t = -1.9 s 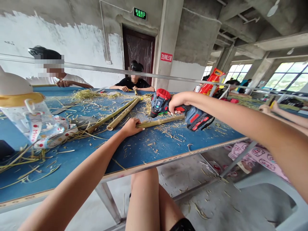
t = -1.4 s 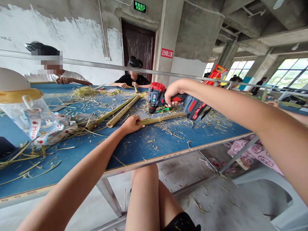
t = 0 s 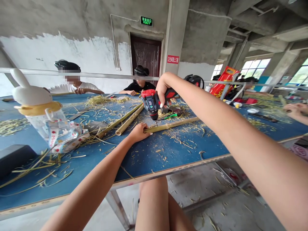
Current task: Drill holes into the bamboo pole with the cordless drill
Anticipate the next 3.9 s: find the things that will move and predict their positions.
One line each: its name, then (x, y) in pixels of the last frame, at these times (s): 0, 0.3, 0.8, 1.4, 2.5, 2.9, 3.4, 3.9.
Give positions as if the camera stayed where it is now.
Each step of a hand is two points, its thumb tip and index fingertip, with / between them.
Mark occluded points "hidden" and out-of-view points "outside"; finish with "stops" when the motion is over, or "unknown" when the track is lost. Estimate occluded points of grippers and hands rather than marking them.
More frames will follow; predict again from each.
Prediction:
red and gray cordless drill: (157, 99) (158, 100) (159, 97) (157, 99) (165, 98) (164, 98) (165, 99) (161, 99)

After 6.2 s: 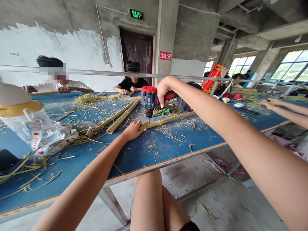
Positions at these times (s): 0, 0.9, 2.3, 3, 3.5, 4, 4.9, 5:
red and gray cordless drill: (155, 97) (155, 97) (156, 98) (159, 107) (168, 127) (166, 148) (165, 151) (167, 150)
bamboo pole with drilled holes: (170, 119) (170, 119) (169, 120) (169, 120) (179, 118) (179, 123) stops
left hand: (145, 130)/(142, 127) (145, 130)/(142, 127) (145, 129)/(142, 127) (145, 130)/(143, 127) (145, 131)/(144, 128) (144, 135)/(149, 130) stops
right hand: (158, 107)/(164, 106) (160, 108)/(165, 105) (162, 109)/(165, 106) (164, 119)/(164, 114) (171, 134)/(168, 132) (174, 152)/(168, 148) stops

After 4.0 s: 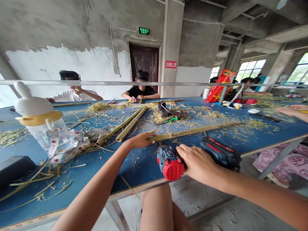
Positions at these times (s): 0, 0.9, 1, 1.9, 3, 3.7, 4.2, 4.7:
red and gray cordless drill: (177, 158) (177, 162) (179, 161) (205, 145) (193, 122) (193, 123) (202, 112) (172, 117)
bamboo pole with drilled holes: (190, 132) (191, 132) (190, 132) (185, 128) (176, 131) (167, 133) (187, 123) (187, 123)
left hand: (154, 143)/(158, 138) (157, 141)/(155, 138) (157, 140)/(156, 138) (159, 137)/(157, 135) (158, 136)/(156, 135) (156, 135)/(154, 135) (180, 126)/(176, 115) (174, 125)/(176, 118)
right hand: (187, 163)/(180, 159) (187, 165)/(181, 160) (187, 163)/(182, 160) (207, 155)/(204, 152) (193, 131)/(192, 126) (194, 133)/(194, 129) (192, 108)/(192, 104) (172, 115)/(167, 106)

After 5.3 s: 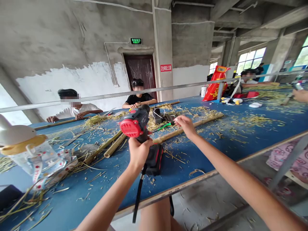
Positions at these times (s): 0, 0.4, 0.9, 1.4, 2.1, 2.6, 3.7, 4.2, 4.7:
red and gray cordless drill: (142, 135) (165, 126) (161, 128) (162, 129) (176, 125) (171, 129) (171, 125) (162, 119) (158, 117)
bamboo pole with drilled holes: (176, 133) (176, 133) (182, 127) (162, 139) (162, 140) (159, 141) (158, 142) (159, 142) (163, 138)
left hand: (152, 141)/(151, 136) (170, 136)/(169, 123) (143, 148)/(145, 138) (141, 146)/(143, 144) (141, 147)/(143, 147) stops
right hand: (177, 119)/(174, 121) (159, 129)/(158, 125) (153, 133)/(156, 136) (151, 130)/(155, 128) (173, 135)/(170, 134) (173, 138)/(168, 138) (172, 134)/(170, 135) (168, 126)/(165, 125) (164, 124)/(162, 122)

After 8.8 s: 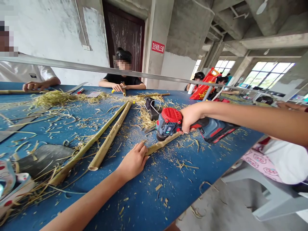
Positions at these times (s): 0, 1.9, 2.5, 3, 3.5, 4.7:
red and gray cordless drill: (178, 124) (233, 141) (208, 133) (206, 131) (204, 131) (195, 121)
bamboo pole with drilled holes: (167, 141) (170, 142) (169, 142) (169, 141) (169, 140) (172, 137)
left hand: (148, 156)/(148, 155) (148, 156)/(151, 151) (145, 157)/(149, 152) (145, 156)/(148, 153) (146, 156)/(149, 151) (146, 155)/(148, 148)
right hand: (187, 134)/(184, 132) (234, 157)/(231, 153) (214, 145)/(209, 143) (209, 141)/(205, 141) (210, 142)/(205, 141) (203, 132)/(199, 131)

